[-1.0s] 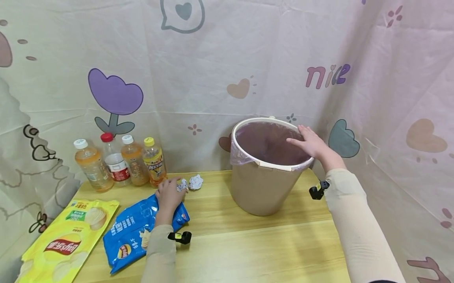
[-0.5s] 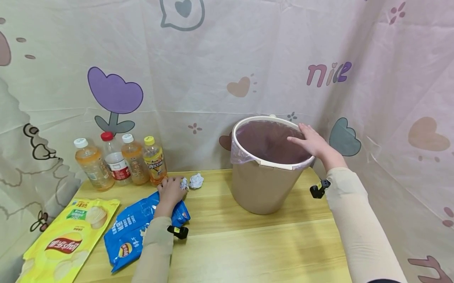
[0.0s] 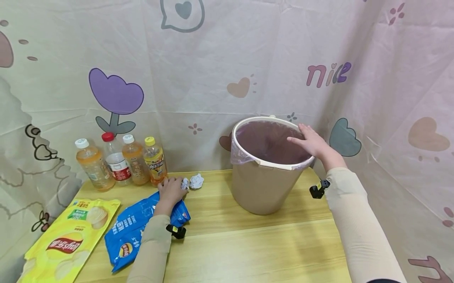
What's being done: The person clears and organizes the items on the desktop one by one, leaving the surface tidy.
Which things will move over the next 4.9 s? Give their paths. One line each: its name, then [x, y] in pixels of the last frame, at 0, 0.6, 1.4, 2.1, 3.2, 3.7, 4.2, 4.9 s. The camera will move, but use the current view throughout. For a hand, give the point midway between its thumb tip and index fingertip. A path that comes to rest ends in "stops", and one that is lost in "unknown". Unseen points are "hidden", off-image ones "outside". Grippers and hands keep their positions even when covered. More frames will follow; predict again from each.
crumpled white paper ball: [184, 184] [186, 182] [186, 179] [191, 175] [203, 164] [211, 155] [219, 145] [228, 137]
left hand: [179, 185] [180, 182] [183, 180] [188, 178] [201, 166] [208, 157] [217, 147] [226, 139]

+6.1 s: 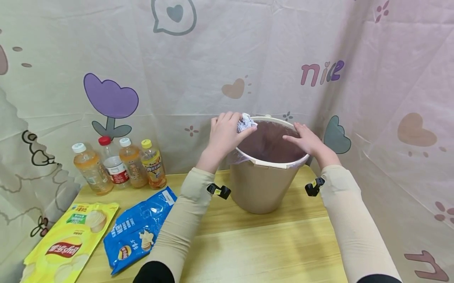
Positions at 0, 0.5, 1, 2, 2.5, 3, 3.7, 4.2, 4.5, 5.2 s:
crumpled white paper ball: [246, 123] [259, 123] [266, 128] [264, 134] [260, 153] hidden hidden hidden hidden hidden
left hand: [244, 124] [258, 125] [264, 128] [262, 136] [262, 136] [262, 136] [262, 126] [257, 133] [247, 138] [209, 146]

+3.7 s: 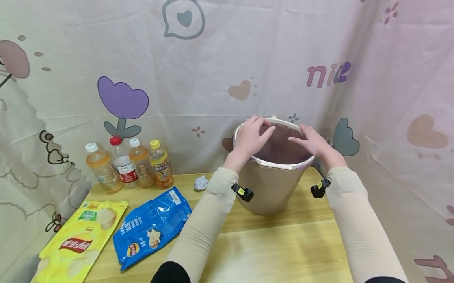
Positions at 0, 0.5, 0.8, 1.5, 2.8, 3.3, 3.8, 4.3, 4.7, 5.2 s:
left hand: [268, 126] [263, 134] [253, 138] [216, 146] [198, 173] [201, 181] [199, 183] stops

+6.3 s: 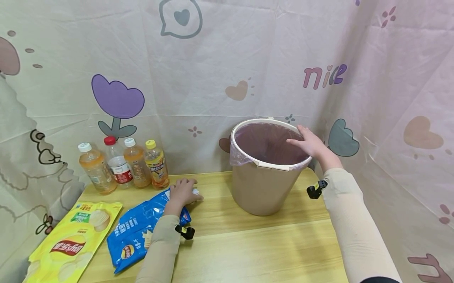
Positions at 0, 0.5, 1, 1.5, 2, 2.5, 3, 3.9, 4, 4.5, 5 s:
crumpled white paper ball: [195, 192] [193, 194] [193, 195] [194, 191] [198, 183] [202, 175] [205, 166] [218, 143] [221, 140] [234, 132] [247, 131]
left hand: [194, 191] [190, 196] [189, 197] [191, 193] [194, 185] [199, 177] [202, 167] [216, 143] [218, 140] [232, 132] [245, 131]

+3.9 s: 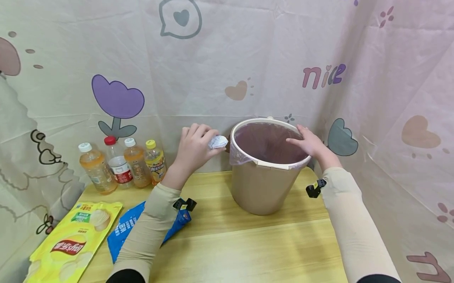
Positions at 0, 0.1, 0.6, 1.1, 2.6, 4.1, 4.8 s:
crumpled white paper ball: [218, 142] [220, 139] [233, 131] [246, 131] [259, 136] hidden hidden
left hand: [216, 143] [218, 140] [232, 131] [245, 131] [257, 135] [251, 129] [230, 139]

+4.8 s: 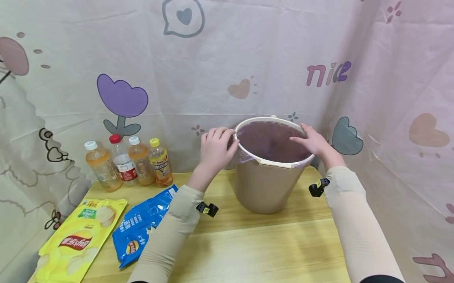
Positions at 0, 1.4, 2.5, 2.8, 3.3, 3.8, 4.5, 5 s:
blue chip bag: [148, 224] [148, 224] [148, 224] [148, 224] [154, 223] [164, 215] [168, 211] [168, 211]
left hand: [232, 137] [174, 194] [142, 247] [131, 255] [124, 257] [137, 248] [145, 247] [150, 243]

